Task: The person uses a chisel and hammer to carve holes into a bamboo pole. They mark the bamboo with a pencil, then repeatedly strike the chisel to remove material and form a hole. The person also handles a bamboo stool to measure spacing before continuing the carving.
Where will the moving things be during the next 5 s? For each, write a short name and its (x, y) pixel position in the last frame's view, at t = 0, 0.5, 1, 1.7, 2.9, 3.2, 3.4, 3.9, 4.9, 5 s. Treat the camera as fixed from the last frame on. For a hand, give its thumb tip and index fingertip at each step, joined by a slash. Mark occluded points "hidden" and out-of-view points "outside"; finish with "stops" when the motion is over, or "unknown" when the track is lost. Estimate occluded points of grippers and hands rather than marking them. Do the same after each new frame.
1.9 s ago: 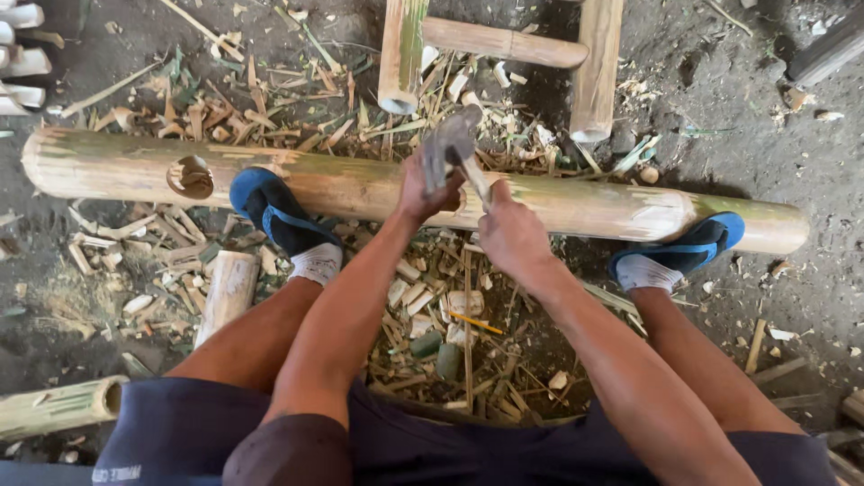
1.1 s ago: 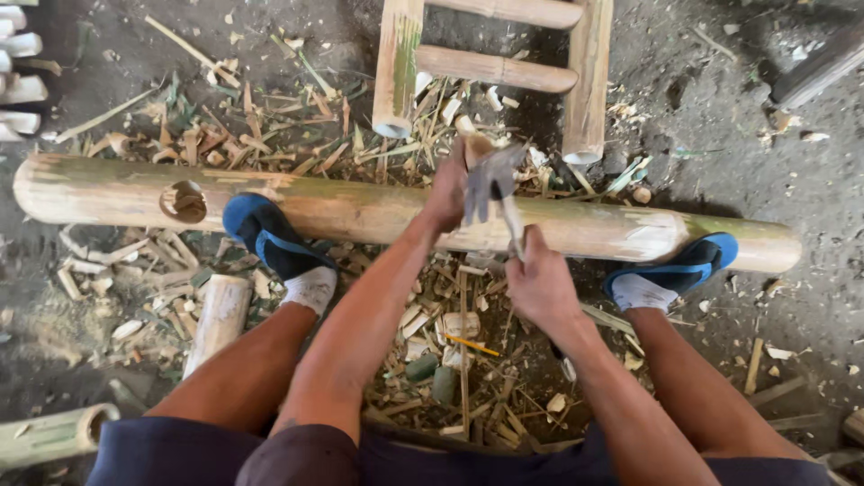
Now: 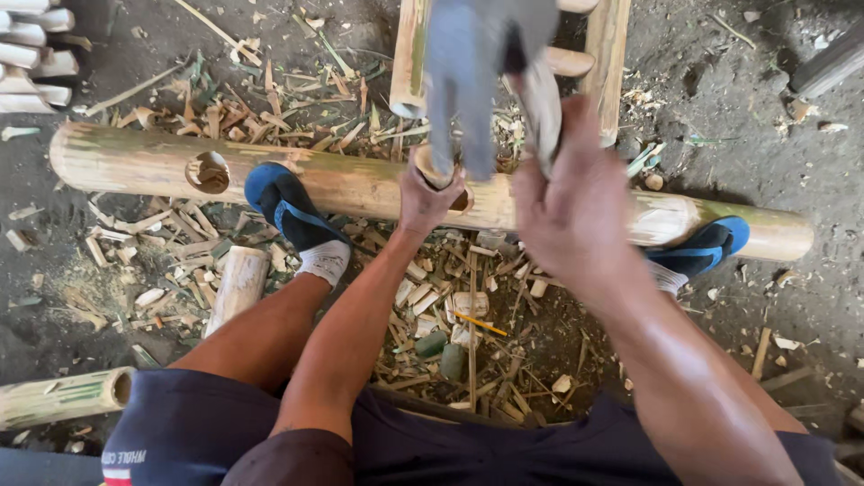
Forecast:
claw hammer: (533, 94) (522, 102) (470, 196) (563, 176) (565, 37) (522, 116) (598, 5) (519, 162) (502, 159) (508, 149)
wooden-handled chisel: (433, 173) (431, 187) (443, 159) (459, 118) (482, 121) (477, 133) (480, 127) (467, 158) (462, 171) (467, 165)
left hand: (463, 175)/(444, 154) (460, 185)/(442, 167) (452, 202)/(452, 188) (483, 110)/(463, 87) (505, 123)/(484, 93) (503, 133)/(485, 107) (502, 130)/(481, 101) (488, 160)/(470, 136) (489, 162)/(477, 144) (493, 163)/(482, 144)
right hand: (521, 162)/(528, 138) (510, 170)/(515, 151) (489, 233)/(493, 223) (566, 217)/(563, 214) (595, 89)/(596, 65) (556, 149)/(555, 138) (609, 76)/(615, 43) (536, 205)/(540, 196) (540, 190)/(543, 181) (542, 183)/(546, 175)

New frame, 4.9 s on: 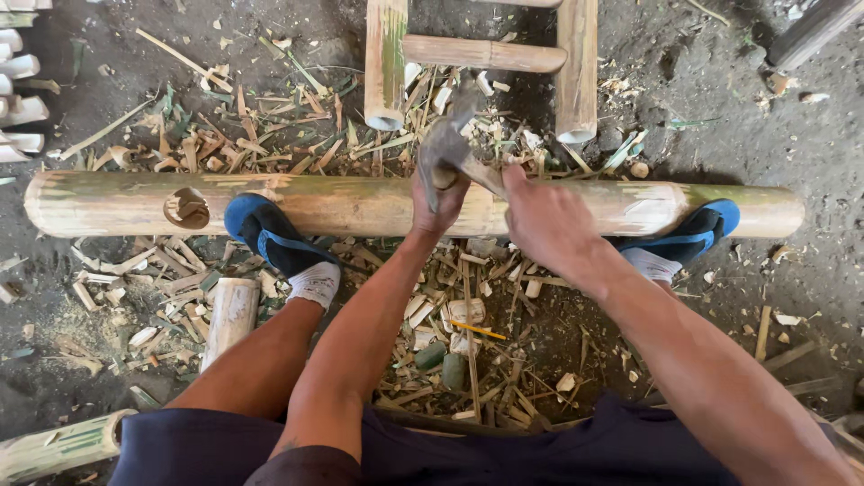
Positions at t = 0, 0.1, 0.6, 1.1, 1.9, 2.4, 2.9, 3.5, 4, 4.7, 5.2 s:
claw hammer: (478, 170) (482, 161) (499, 171) (485, 185) (524, 217) (547, 225) (500, 203) (549, 153) (514, 208) (546, 228) (506, 210)
wooden-handled chisel: (441, 182) (446, 175) (468, 181) (458, 192) (414, 162) (451, 180) (455, 206) (470, 193) (464, 179) (467, 173) (466, 203)
left hand: (468, 172)/(455, 154) (473, 171)/(460, 153) (488, 178)/(477, 158) (488, 183)/(483, 161) (443, 160)/(414, 138) (474, 183)/(472, 159) (482, 199)/(477, 173) (491, 205)/(481, 163) (473, 178)/(452, 150) (495, 176)/(485, 152) (487, 199)/(483, 165)
right hand: (520, 199)/(521, 189) (519, 193)/(523, 184) (536, 211)/(537, 204) (523, 229)/(524, 213) (534, 255)/(540, 246) (554, 258)/(560, 251) (537, 239)/(539, 231) (570, 209)/(571, 200) (529, 247)/(536, 233) (552, 266)/(551, 258) (533, 246)/(542, 232)

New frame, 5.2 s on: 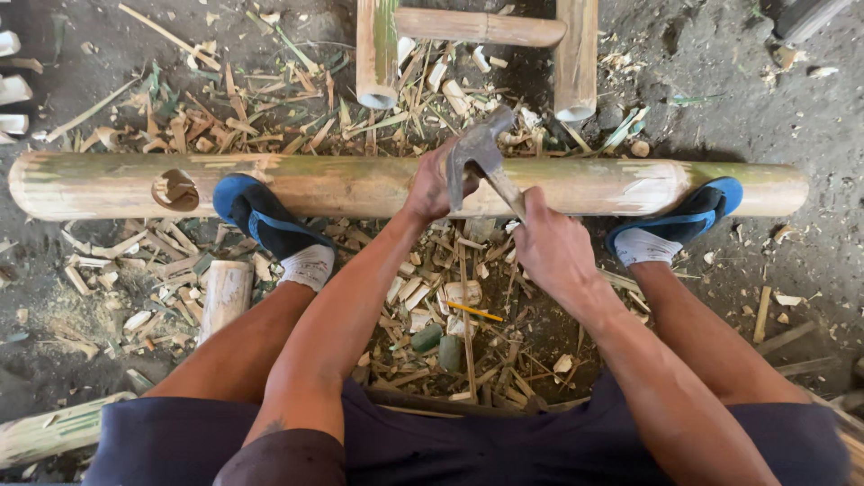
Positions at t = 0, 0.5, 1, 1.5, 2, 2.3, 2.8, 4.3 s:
claw hammer: (501, 184) (504, 183) (483, 221) (531, 196) (503, 197) (487, 154) (421, 136) (474, 174)
wooden-handled chisel: (460, 178) (460, 185) (435, 158) (405, 126) (398, 138) (394, 156) (396, 172) (372, 164)
left hand: (482, 174)/(478, 138) (482, 185)/(479, 169) (466, 215)/(465, 168) (426, 113)/(377, 106) (424, 133)/(402, 111) (423, 158)/(400, 136) (421, 172)/(399, 152) (393, 147)/(380, 149)
right hand: (528, 220)/(538, 206) (534, 224)/(538, 213) (513, 252)/(515, 235) (531, 233)/(542, 226) (507, 230)/(514, 220) (497, 196)/(502, 189) (453, 179)/(457, 168) (492, 214)/(496, 202)

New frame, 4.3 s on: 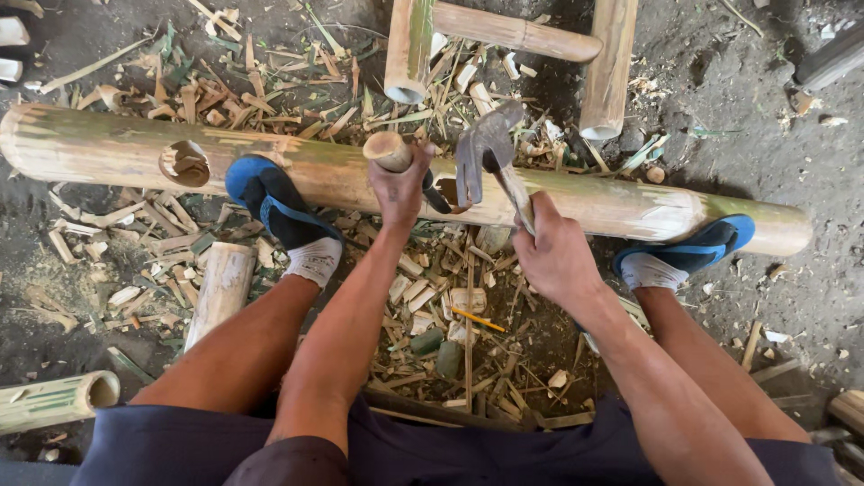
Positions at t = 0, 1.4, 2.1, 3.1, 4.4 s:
claw hammer: (510, 186) (453, 145) (497, 210) (547, 211) (500, 210)
wooden-handled chisel: (401, 162) (423, 166) hidden (469, 154) (423, 163)
left hand: (425, 148)/(411, 148) (455, 169)/(415, 148) (474, 199)/(459, 179) (496, 162)/(490, 131) (418, 165)/(443, 158)
right hand: (524, 229)/(530, 218) (498, 192)/(498, 176) (521, 232)/(527, 216) (548, 248)/(548, 241) (529, 252)/(532, 239)

